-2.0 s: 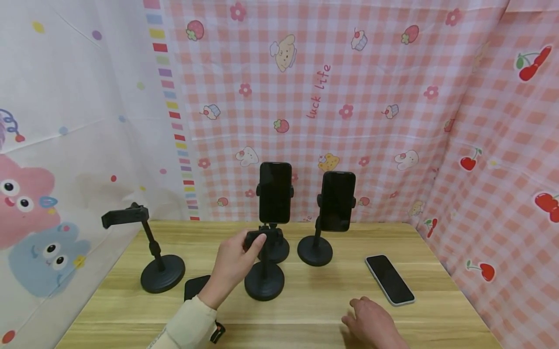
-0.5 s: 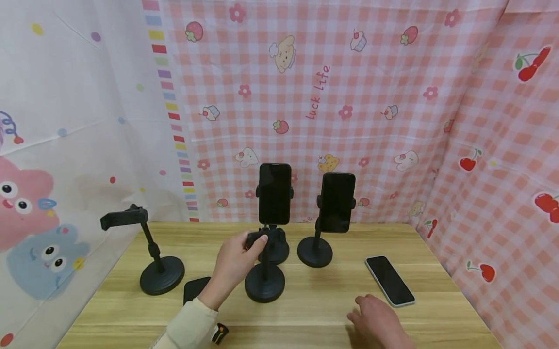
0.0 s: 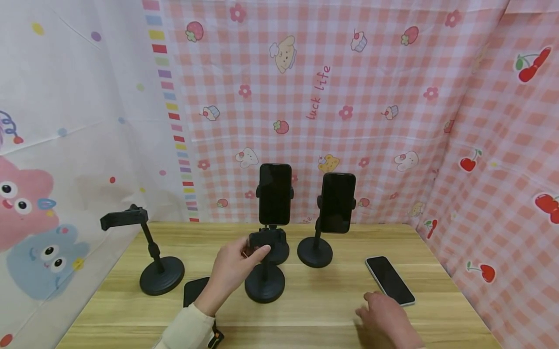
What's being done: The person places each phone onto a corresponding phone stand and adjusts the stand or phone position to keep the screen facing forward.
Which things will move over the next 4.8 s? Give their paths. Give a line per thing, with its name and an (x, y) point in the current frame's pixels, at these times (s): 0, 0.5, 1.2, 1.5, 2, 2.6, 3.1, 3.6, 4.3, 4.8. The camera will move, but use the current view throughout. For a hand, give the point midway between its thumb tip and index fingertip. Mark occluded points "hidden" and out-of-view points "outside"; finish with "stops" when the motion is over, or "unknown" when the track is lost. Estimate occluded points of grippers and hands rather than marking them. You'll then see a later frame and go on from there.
left hand: (263, 248) (260, 259) (252, 272) (246, 279) (243, 288) (242, 288) (243, 290) (245, 293) stops
right hand: (355, 300) (363, 295) (378, 286) (383, 286) (385, 285) (383, 288) stops

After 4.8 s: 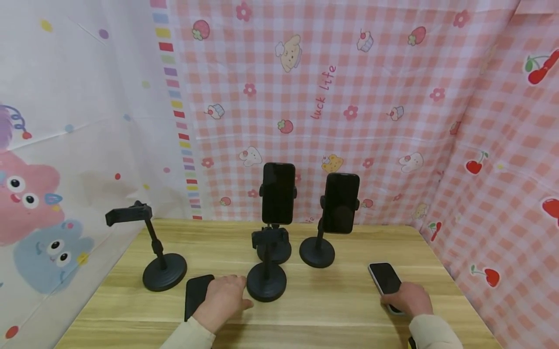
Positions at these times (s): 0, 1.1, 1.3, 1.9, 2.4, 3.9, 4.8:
smartphone in light blue case: (387, 281) (374, 280) (371, 280) (368, 279) (370, 273) (344, 252) (300, 244)
left hand: (247, 293) (249, 294) (250, 294) (250, 292) (250, 292) (254, 263) (254, 243)
right hand: (386, 293) (370, 294) (367, 295) (363, 293) (366, 284) (339, 262) (299, 253)

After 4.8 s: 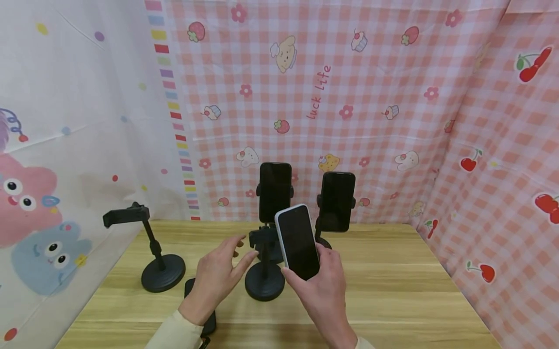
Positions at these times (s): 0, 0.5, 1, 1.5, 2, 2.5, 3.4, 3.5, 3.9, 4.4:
smartphone in light blue case: (297, 242) (275, 239) (271, 240) (273, 245) (272, 241) (274, 240) stops
black round-base phone stand: (265, 266) (265, 266) (256, 282) stops
left hand: (251, 242) (255, 238) (257, 235) (261, 237) (263, 237) (263, 240) (260, 241) (260, 242) (258, 244) (252, 237)
right hand: (296, 252) (276, 251) (271, 251) (273, 253) (269, 249) stops

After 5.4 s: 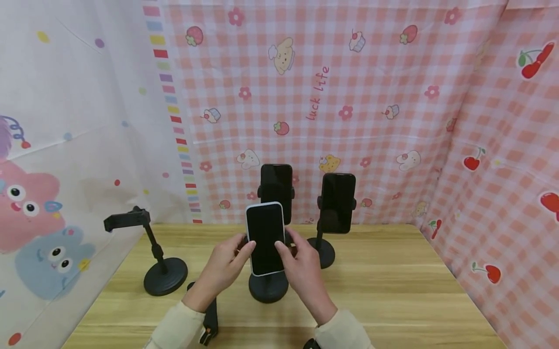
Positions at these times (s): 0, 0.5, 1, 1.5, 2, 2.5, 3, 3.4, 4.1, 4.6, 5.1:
left hand: (255, 240) (251, 238) (249, 242) (250, 242) (249, 242) (249, 243) (250, 243) (250, 245) (251, 253) (252, 256) (246, 261)
right hand: (278, 232) (274, 232) (274, 233) (274, 232) (274, 232) (275, 233) (276, 234) (277, 236) (282, 245) (288, 252) (297, 261)

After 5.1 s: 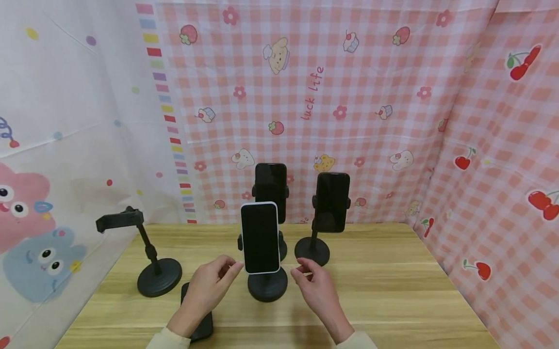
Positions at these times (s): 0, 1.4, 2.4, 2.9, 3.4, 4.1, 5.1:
black phone stand with wide clamp: (150, 249) (150, 249) (150, 249) (150, 249) (150, 248) (151, 247) (163, 241)
left hand: (241, 261) (215, 294) (170, 277) (158, 259) (154, 249) (157, 249) (168, 245)
right hand: (292, 260) (308, 308) stops

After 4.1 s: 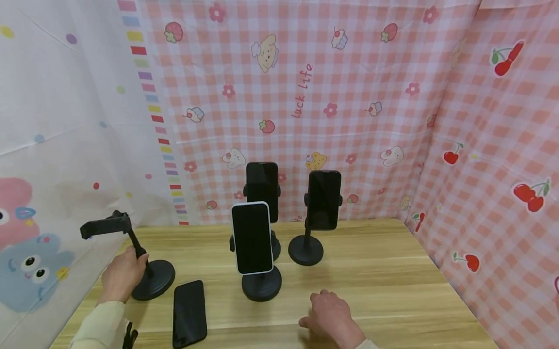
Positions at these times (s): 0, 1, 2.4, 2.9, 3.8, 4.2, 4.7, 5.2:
black phone stand with wide clamp: (140, 251) (152, 245) (197, 247) (209, 262) (243, 295) (265, 299) (291, 297) (301, 279)
left hand: (147, 253) (159, 248) (202, 251) (215, 264) (246, 279) (265, 286) (288, 280) (299, 275)
right hand: (305, 309) (305, 309) (308, 307) (312, 304) (317, 303) stops

